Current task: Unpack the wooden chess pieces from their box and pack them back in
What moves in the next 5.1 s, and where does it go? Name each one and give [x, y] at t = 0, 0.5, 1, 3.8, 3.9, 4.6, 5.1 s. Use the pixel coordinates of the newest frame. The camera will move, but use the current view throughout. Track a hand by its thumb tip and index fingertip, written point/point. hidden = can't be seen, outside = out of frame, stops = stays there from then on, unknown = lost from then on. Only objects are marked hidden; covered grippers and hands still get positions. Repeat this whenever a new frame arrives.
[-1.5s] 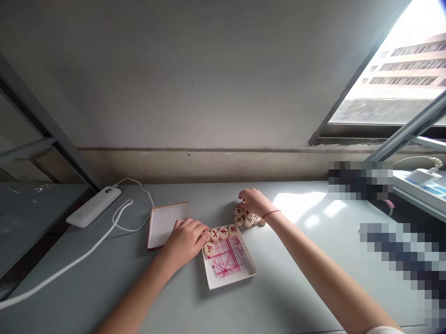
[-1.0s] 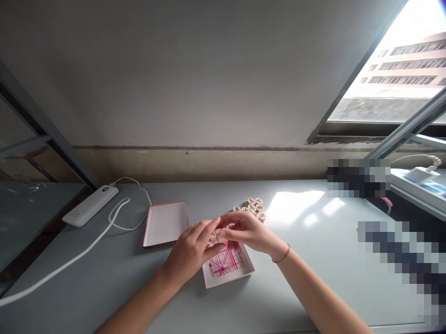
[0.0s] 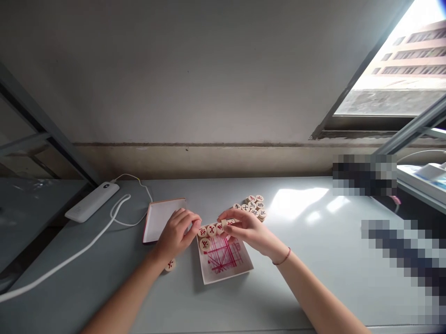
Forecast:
wooden chess piece, red character: [170, 265] [169, 263] [194, 249] [214, 237] stops
wooden chess piece, red character: [226, 225] [220, 240] [214, 242] hidden hidden hidden hidden
wooden chess piece, red character: hidden hidden hidden [230, 222] [229, 221] [236, 222] [225, 237]
left hand: [197, 220]/[200, 225] [169, 265]/[178, 259] [190, 253]/[199, 248] [238, 247]/[255, 241] [231, 230]/[236, 216] [230, 240]/[230, 244] [214, 242]/[216, 221]
right hand: [222, 227]/[219, 222] [228, 246]/[221, 248] [222, 236]/[218, 242] [231, 223]/[227, 217] [230, 224]/[226, 219] [236, 221]/[233, 217] [229, 241]/[223, 236]

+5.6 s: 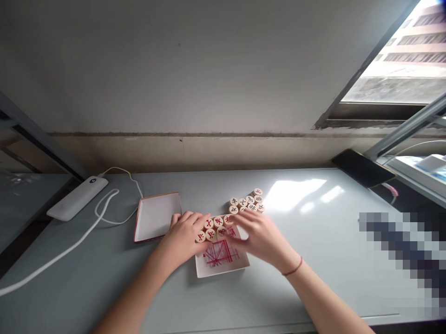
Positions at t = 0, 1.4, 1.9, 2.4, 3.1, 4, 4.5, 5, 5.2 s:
wooden chess piece, red character: [258, 192] [255, 192] [225, 216] [221, 224] [239, 208] [229, 238] [231, 239] [231, 233] [230, 231]
left hand: [208, 237]/[212, 218] [215, 239]/[211, 209] [226, 236]/[227, 211] [221, 229]/[225, 219] [231, 245]/[228, 242] [229, 244]/[228, 219] [223, 239]/[225, 218] [221, 236]/[225, 219] [225, 241]/[226, 217]
right hand: [229, 227]/[232, 225] [247, 189]/[253, 192] [221, 215]/[232, 228] [221, 224]/[221, 229] [239, 208]/[235, 201] [235, 241]/[231, 247] [238, 242]/[233, 248] [234, 234]/[233, 242] [231, 227]/[233, 228]

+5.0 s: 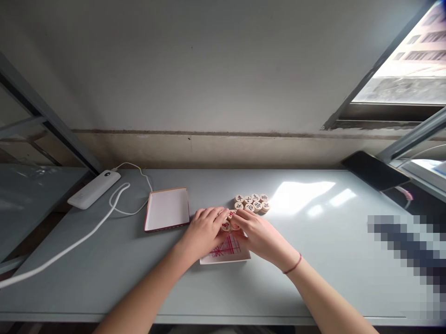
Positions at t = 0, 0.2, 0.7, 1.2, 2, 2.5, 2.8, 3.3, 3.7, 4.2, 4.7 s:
open chess box tray: [225, 237] [225, 237] [224, 237] [224, 228] stops
wooden chess piece, red character: [236, 225] [235, 223] [233, 215] stops
wooden chess piece, black character: hidden hidden [237, 199] [234, 193] [230, 213] [214, 224] [208, 227] stops
left hand: [226, 230]/[230, 213] [230, 234]/[231, 212] [226, 257]/[221, 238] [217, 245]/[213, 251] [208, 234]/[207, 236] [206, 231]/[207, 232] [194, 219]/[207, 219] [194, 218]/[209, 219] [195, 220]/[210, 221] [196, 221]/[211, 221] [209, 220]/[214, 203]
right hand: [238, 228]/[238, 235] [236, 221]/[238, 222] [237, 199]/[238, 204] [229, 194]/[228, 194] [228, 217]/[227, 214] [220, 230]/[214, 228] [212, 233]/[207, 231] [237, 212]/[231, 207] [246, 211]/[236, 200] [245, 208]/[237, 197] [234, 206]/[234, 195]

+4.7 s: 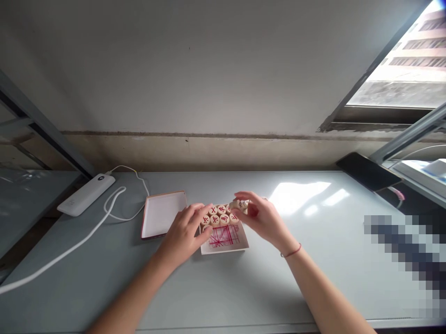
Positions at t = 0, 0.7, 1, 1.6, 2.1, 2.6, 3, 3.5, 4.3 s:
wooden chess piece, black character: [237, 204] [229, 218] [227, 227] [216, 229] stops
wooden chess piece, black character: hidden hidden hidden [247, 204] [250, 202] [234, 204] [228, 214] [237, 213] [227, 230]
left hand: [208, 226]/[214, 208] [215, 239]/[220, 239] [212, 236]/[219, 236] [205, 237]/[208, 236] [209, 232]/[209, 229] [215, 231]/[215, 214] [218, 230]/[222, 219] [229, 236]/[226, 237] [215, 234]/[218, 232]
right hand: [235, 211]/[234, 199] [229, 225]/[225, 216] [231, 234]/[218, 229] [218, 235]/[218, 234] [244, 202]/[244, 200] [230, 207]/[229, 204] [229, 211]/[227, 211] [237, 217]/[230, 211] [233, 230]/[231, 236]

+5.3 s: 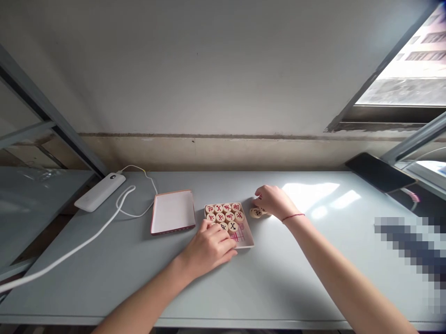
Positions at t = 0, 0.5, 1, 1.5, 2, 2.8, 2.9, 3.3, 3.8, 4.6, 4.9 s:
wooden chess piece, black character: [259, 201] [241, 211] [258, 203] [249, 218] [243, 227] [238, 227] [241, 229] [242, 228] [243, 227] [242, 224] [242, 224]
left hand: [237, 252]/[234, 246] [242, 221]/[247, 204] [244, 234]/[242, 238] [237, 227]/[235, 224] [224, 222]/[225, 222] [230, 235]/[229, 227] [230, 241]/[230, 228] [229, 234]/[224, 227] [226, 238]/[223, 226] [226, 231]/[223, 224] [227, 228]/[225, 219]
right hand: [257, 199]/[255, 197] [239, 214]/[234, 209] [259, 200]/[252, 199] [249, 224]/[241, 218] [249, 233]/[249, 238] [247, 229]/[243, 232] [249, 229]/[245, 232] [236, 234]/[236, 229] [240, 230]/[238, 229] [266, 196]/[269, 199] [268, 196]/[269, 202]

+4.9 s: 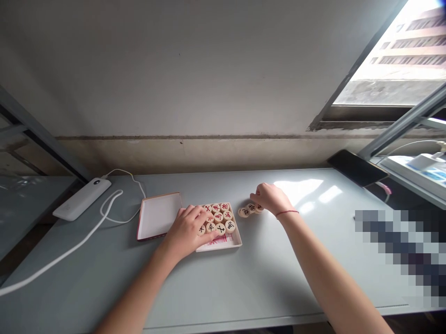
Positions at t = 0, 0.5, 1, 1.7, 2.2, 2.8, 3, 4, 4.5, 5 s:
wooden chess piece, black character: [258, 199] [217, 212] [219, 222] [208, 243] [202, 244] stops
wooden chess piece, black character: [243, 212] [243, 212] [243, 212] [243, 212] [243, 213] [244, 213] [235, 208] [226, 216] [222, 235] [212, 241]
wooden chess piece, black character: hidden hidden hidden hidden hidden hidden [236, 211] [213, 240] [212, 242] hidden
left hand: [215, 230]/[213, 221] [201, 228]/[207, 220] [196, 247]/[200, 246] [198, 246]/[198, 245] [201, 251]/[204, 240] [216, 248]/[215, 229] [218, 226]/[220, 211] [212, 235]/[217, 237] [203, 223]/[210, 225] [203, 226]/[210, 226]
right hand: [255, 196]/[257, 201] [217, 218]/[214, 215] [222, 230]/[214, 230] [205, 249]/[206, 244] [223, 232]/[216, 231] [249, 214]/[238, 215] [233, 213]/[229, 210] [224, 220]/[221, 216] [223, 240]/[213, 237] [220, 243]/[217, 247]

